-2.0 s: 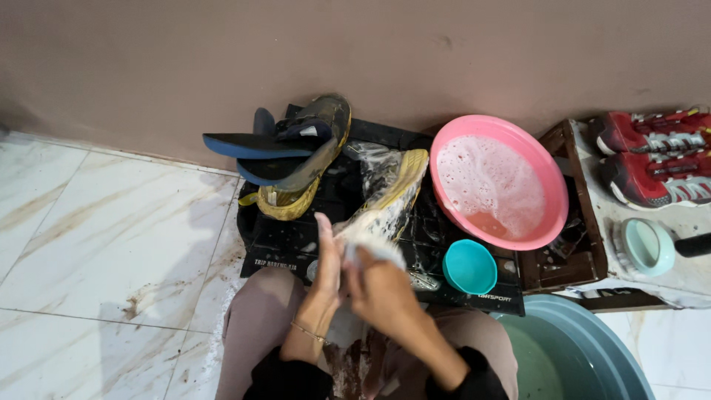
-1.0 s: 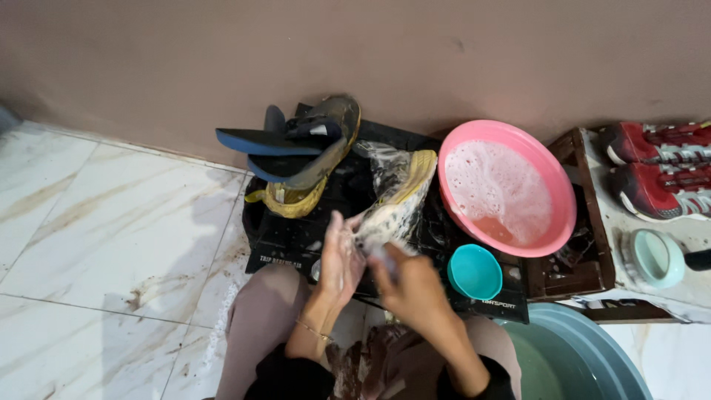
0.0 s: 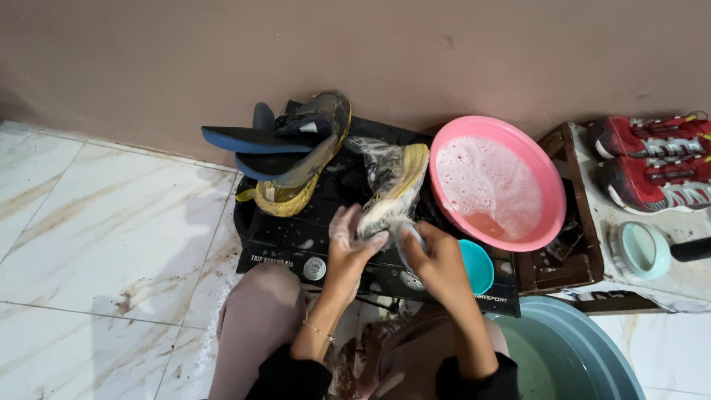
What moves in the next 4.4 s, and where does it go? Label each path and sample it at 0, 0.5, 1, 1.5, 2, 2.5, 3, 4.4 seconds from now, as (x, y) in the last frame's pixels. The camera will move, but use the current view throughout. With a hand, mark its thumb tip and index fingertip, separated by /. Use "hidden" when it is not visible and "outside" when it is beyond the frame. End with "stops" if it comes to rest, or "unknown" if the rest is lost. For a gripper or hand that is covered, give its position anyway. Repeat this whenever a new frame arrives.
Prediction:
soapy yellow-soled sneaker: (393, 189) (387, 192) (384, 194) (379, 191) (374, 188) (371, 187) (371, 188) (376, 193)
small pale blue scrub brush: (408, 239) (382, 246) (390, 229) (393, 222) (375, 231) (356, 227) (384, 206) (396, 199)
left hand: (385, 236)/(361, 206) (361, 218)/(365, 209) (354, 219)/(360, 210) (362, 215)/(352, 201) (348, 212)/(336, 196) (339, 209)/(328, 195) (344, 206)/(329, 191) (344, 226)/(340, 217)
right hand: (405, 236)/(403, 249) (372, 245)/(373, 252) (378, 234)/(382, 227) (379, 225)/(380, 226) (365, 229)/(370, 238) (351, 230)/(360, 237) (366, 214)/(376, 215) (371, 213)/(380, 219)

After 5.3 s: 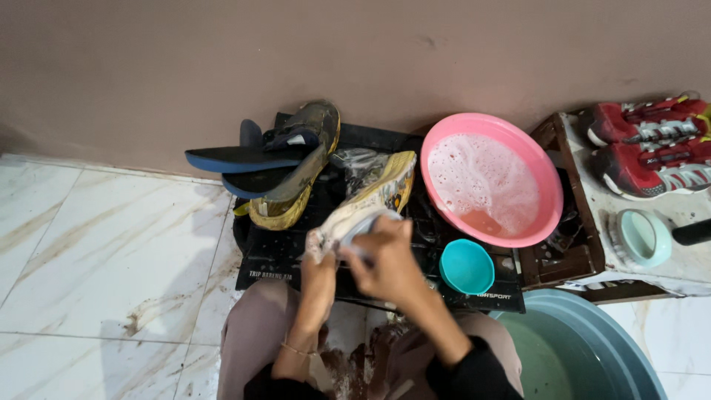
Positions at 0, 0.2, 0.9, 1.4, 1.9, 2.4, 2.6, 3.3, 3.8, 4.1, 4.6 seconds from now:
soapy yellow-soled sneaker: (367, 200) (366, 203) (362, 205) (360, 202) (358, 206) (363, 196) (361, 207) (357, 213) (359, 211) (358, 222) (358, 215)
small pale blue scrub brush: (366, 228) (397, 195) (385, 200) (355, 241) (370, 250) (364, 245) (357, 261) (397, 219) (382, 214) (379, 223) (354, 237)
left hand: (339, 245)/(328, 221) (337, 241)/(326, 224) (341, 243)/(321, 228) (326, 232)/(308, 221) (317, 228)/(305, 217) (325, 226)/(313, 216) (326, 232)/(315, 220) (325, 227)/(315, 227) (338, 236)/(320, 238) (332, 245)/(310, 235) (325, 231)/(298, 232)
right hand: (344, 246)/(359, 255) (371, 212)/(380, 219) (368, 211)/(377, 212) (346, 252)/(355, 253) (353, 259)/(360, 260) (347, 251)/(358, 256) (338, 265)/(349, 268) (389, 230)/(390, 218) (367, 235)/(371, 229) (369, 233)/(368, 226) (339, 250)/(342, 246)

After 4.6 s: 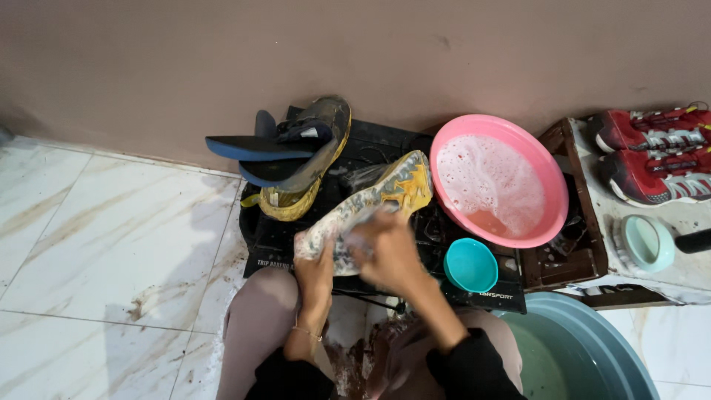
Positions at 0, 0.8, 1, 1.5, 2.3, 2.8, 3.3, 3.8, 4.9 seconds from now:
small pale blue scrub brush: (364, 231) (375, 220) (376, 215) (385, 210) (401, 232) (383, 263) (393, 248) (359, 275) (373, 274)
left hand: (335, 225)/(307, 225) (339, 243)/(317, 240) (337, 243)/(320, 239) (335, 247)/(319, 243) (340, 232)/(311, 232) (337, 232)/(310, 234) (339, 234)/(320, 231) (343, 235)/(323, 232) (344, 232)/(316, 233)
right hand: (349, 243)/(351, 240) (358, 222)/(365, 219) (365, 217)/(374, 215) (376, 219)/(379, 216) (385, 237)/(391, 236) (373, 264)/(376, 260) (381, 256)/(385, 252) (349, 279)/(355, 275) (363, 279)/(371, 277)

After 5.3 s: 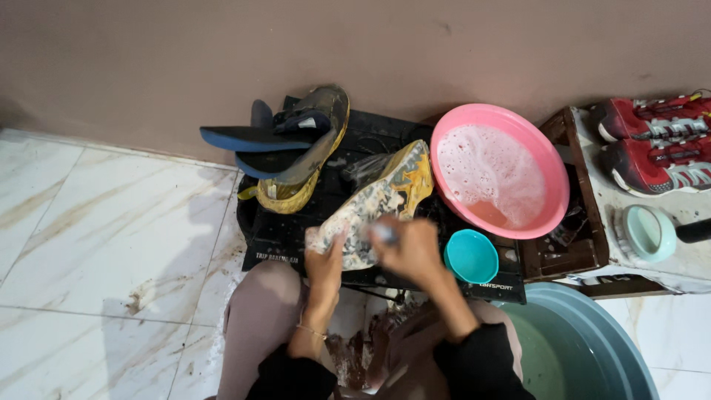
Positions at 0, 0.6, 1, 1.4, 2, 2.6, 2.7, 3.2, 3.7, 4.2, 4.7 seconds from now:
small pale blue scrub brush: (384, 232) (368, 225) (358, 239) (365, 222) (367, 224) (396, 207) (375, 221) (366, 240) (383, 199) (367, 234) (396, 200)
left hand: (350, 228)/(322, 226) (345, 235)/(325, 226) (345, 235)/(329, 228) (339, 231)/(317, 224) (347, 237)/(323, 227) (339, 224)/(314, 221) (338, 225)/(315, 221) (353, 240)/(320, 224) (345, 230)/(316, 221) (345, 233)/(317, 224) (336, 237)/(331, 232)
right hand: (364, 244)/(371, 235) (350, 248)/(357, 249) (349, 237)/(360, 234) (351, 226)/(367, 222) (358, 233)/(361, 223) (384, 204)/(388, 198) (357, 220)/(369, 219) (349, 243)/(365, 238) (363, 201)/(374, 201) (350, 227)/(365, 224) (373, 201)/(383, 206)

